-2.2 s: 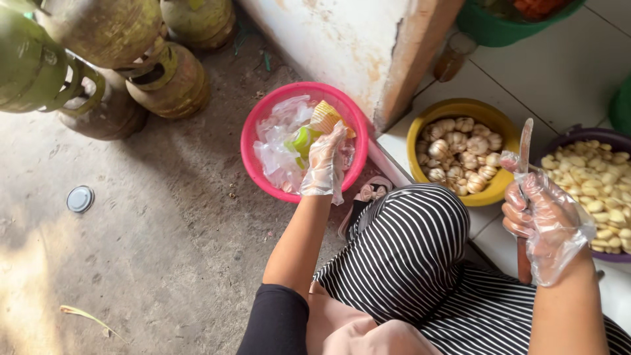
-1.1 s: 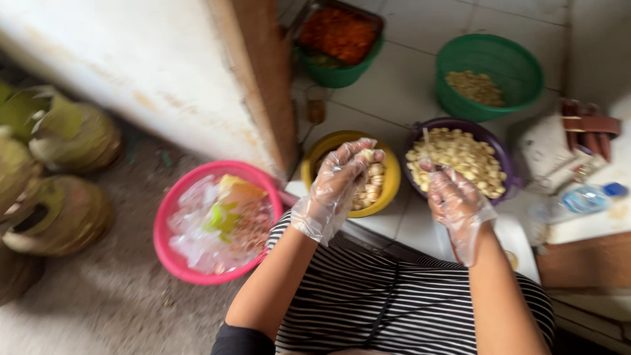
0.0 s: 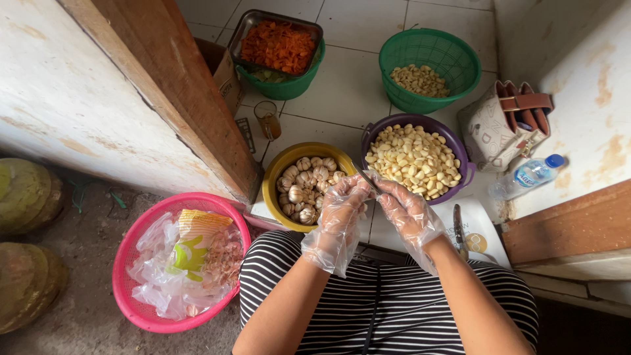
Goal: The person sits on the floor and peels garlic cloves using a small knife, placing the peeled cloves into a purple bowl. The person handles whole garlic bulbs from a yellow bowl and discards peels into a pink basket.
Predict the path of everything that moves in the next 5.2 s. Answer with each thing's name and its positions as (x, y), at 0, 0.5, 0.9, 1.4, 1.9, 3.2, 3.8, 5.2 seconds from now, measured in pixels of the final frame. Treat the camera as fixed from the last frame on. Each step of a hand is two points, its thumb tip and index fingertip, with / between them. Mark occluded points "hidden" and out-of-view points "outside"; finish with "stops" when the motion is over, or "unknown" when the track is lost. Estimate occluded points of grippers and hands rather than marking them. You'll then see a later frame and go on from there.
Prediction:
small knife with brown wooden handle: (377, 189) (390, 189) (378, 192) (377, 186) (377, 189) (408, 184) (466, 195) (230, 224)
garlic clove: (368, 178) (372, 180) (365, 175) (366, 177) (364, 177) (382, 179) (402, 163) hidden
left hand: (367, 188)/(368, 178) (366, 181)/(368, 178) (361, 182)/(362, 177) (365, 182)/(362, 179) (364, 185)/(359, 182) (375, 182)/(377, 173) (399, 165)/(401, 158) (190, 255)/(193, 246)
right hand: (381, 197)/(376, 182) (394, 196)/(384, 182) (384, 205)/(377, 182) (382, 200)/(377, 187) (382, 199)/(376, 187) (413, 187)/(401, 181) (474, 182)/(465, 169) (222, 224)/(217, 224)

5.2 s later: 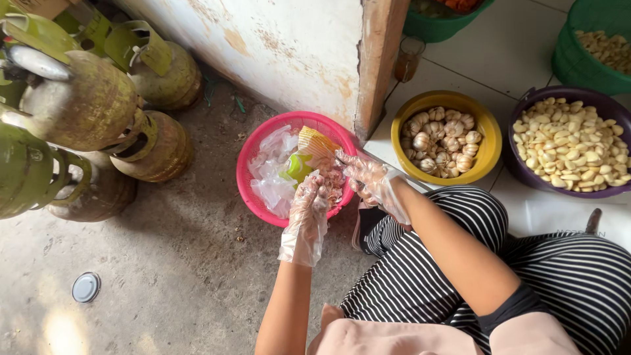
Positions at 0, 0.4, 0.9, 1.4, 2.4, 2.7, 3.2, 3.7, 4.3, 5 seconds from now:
small knife with brown wooden handle: (355, 166) (345, 161) (353, 163) (341, 173) (339, 177) (341, 171) (355, 167) (357, 168) (355, 171) (359, 167)
garlic clove: (317, 177) (324, 170) (333, 168) (332, 173) (332, 175) (337, 170) (346, 162) stops
left hand: (312, 182)/(314, 174) (321, 183)/(318, 169) (328, 182)/(327, 171) (328, 179)/(328, 170) (331, 177)/(331, 172) (335, 175)/(335, 172) (346, 167)/(351, 163) (345, 168)/(348, 162) (343, 166)/(344, 164) (348, 167)/(350, 162)
right hand: (350, 163)/(341, 162) (339, 162)/(333, 162) (354, 173)/(344, 158) (341, 180)/(332, 164) (344, 184)/(336, 176) (349, 178)/(343, 174) (358, 170)/(351, 164) (358, 170)/(350, 165) (357, 175)/(350, 168) (365, 171)/(355, 163)

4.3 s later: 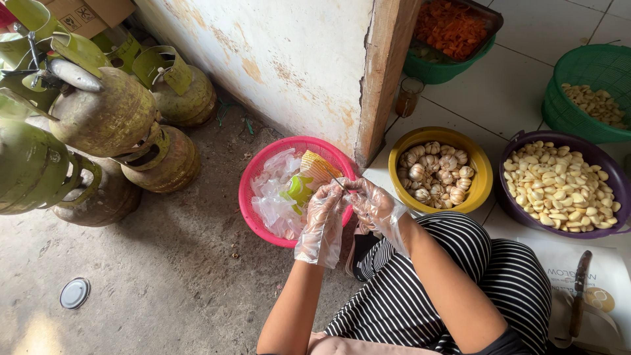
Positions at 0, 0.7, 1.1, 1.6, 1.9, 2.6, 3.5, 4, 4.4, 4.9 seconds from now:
left hand: (338, 188)/(339, 186) (343, 187)/(345, 183) (343, 189)/(343, 187) (347, 187)/(346, 184) (348, 190)/(349, 182) (336, 186)/(337, 180) (339, 186)/(340, 181) (335, 183)/(338, 175) (336, 182)/(342, 182) (327, 181)/(330, 175)
right hand: (352, 196)/(346, 190) (359, 192)/(350, 185) (357, 195)/(349, 189) (358, 191)/(351, 185) (358, 190)/(351, 185) (365, 183)/(349, 183) (351, 195)/(344, 184) stops

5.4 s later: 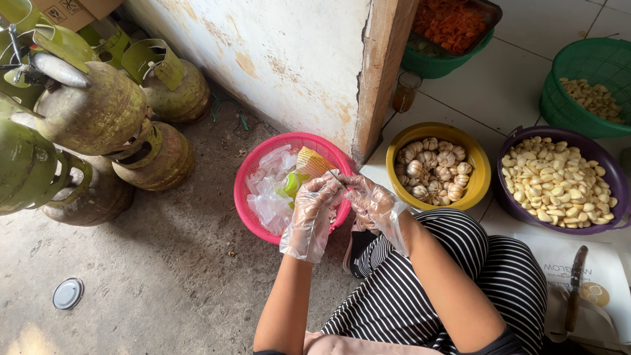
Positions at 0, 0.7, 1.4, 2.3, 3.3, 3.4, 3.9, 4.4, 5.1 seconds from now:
small knife with brown wooden handle: (349, 189) (352, 185) (338, 183) (446, 186) (590, 198) (595, 199) outside outside outside
peeled garlic clove: hidden hidden hidden hidden hidden hidden (462, 226) (506, 208) (611, 163)
left hand: (334, 186)/(337, 181) (321, 183)/(322, 174) (298, 188)/(296, 182) (360, 189)/(357, 183) (422, 182)/(433, 176) (425, 185)/(435, 178) (463, 160)/(473, 158) (449, 223)/(448, 223) (596, 172)/(612, 157)
right hand: (350, 196)/(341, 181) (351, 190)/(342, 177) (336, 196)/(332, 172) (440, 159)/(435, 164) (612, 173)/(583, 166) (619, 175)/(586, 169) outside outside outside

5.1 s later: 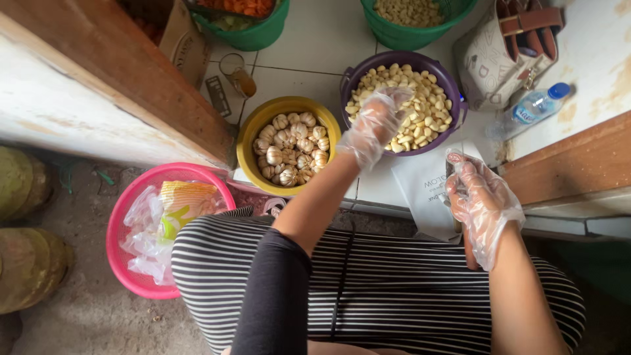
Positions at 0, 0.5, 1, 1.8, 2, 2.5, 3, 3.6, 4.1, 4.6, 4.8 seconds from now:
small knife with brown wooden handle: (461, 205) (441, 190) (412, 174) (395, 177) (398, 173) (409, 175) (408, 182) (397, 172) (398, 171) (392, 178) (391, 178)
whole garlic bulb: hidden hidden hidden (327, 133) (350, 162) (390, 180) (398, 192) (383, 179) (386, 183) (381, 186) (381, 188)
left hand: (406, 108)/(412, 89) (275, 127)/(270, 126) (285, 149)/(283, 145) (341, 141)/(337, 112) (357, 178)/(353, 143) (401, 203)/(399, 179) (407, 207)/(402, 193) (401, 198)/(387, 166) (407, 211)/(397, 180) (394, 205)/(385, 189) (393, 206)/(387, 187)
right hand: (462, 165)/(451, 162) (443, 154)/(428, 155) (404, 154)/(391, 157) (377, 167)/(376, 170) (378, 166)/(378, 169) (388, 195)/(389, 176) (385, 197)/(388, 191) (378, 187)/(386, 175) (372, 190)/(380, 178) (372, 193)/(377, 180) (372, 194)/(374, 180)

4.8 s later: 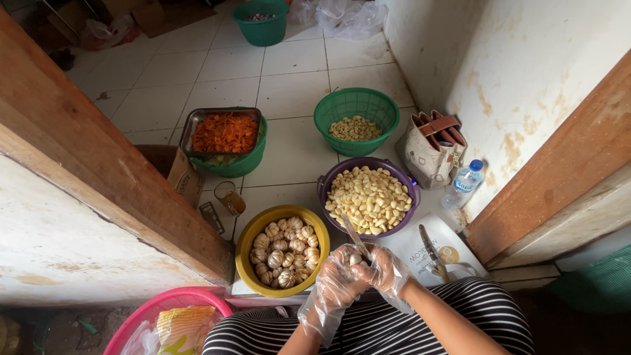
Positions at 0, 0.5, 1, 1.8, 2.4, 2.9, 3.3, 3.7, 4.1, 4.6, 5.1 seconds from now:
small knife with brown wooden handle: (364, 250) (368, 246) (366, 248) (387, 239) (380, 239) (389, 254) (372, 240) (361, 248) (358, 249) stops
whole garlic bulb: (355, 260) (360, 257) (360, 259) (297, 236) (302, 234) stops
garlic clove: hidden hidden hidden (372, 233) (361, 234) (337, 237) (343, 236) (345, 237) (347, 240) (351, 242) (350, 247)
left hand: (371, 275)/(361, 259) (373, 274)/(367, 252) (372, 280)/(366, 255) (313, 225)/(290, 225) (356, 247)/(360, 235) (330, 236)/(338, 231) (336, 235)/(341, 229) (345, 242)/(346, 234) (344, 249)/(343, 242) stops
right hand: (352, 268)/(352, 256) (352, 267)/(355, 260) (356, 264)/(356, 259) (371, 236)/(368, 235) (364, 240)/(358, 233) (377, 233)/(366, 228) (370, 242)/(363, 239) (363, 254)/(355, 230) (362, 255)/(356, 237) (363, 255)/(362, 242) (363, 258)/(362, 246)

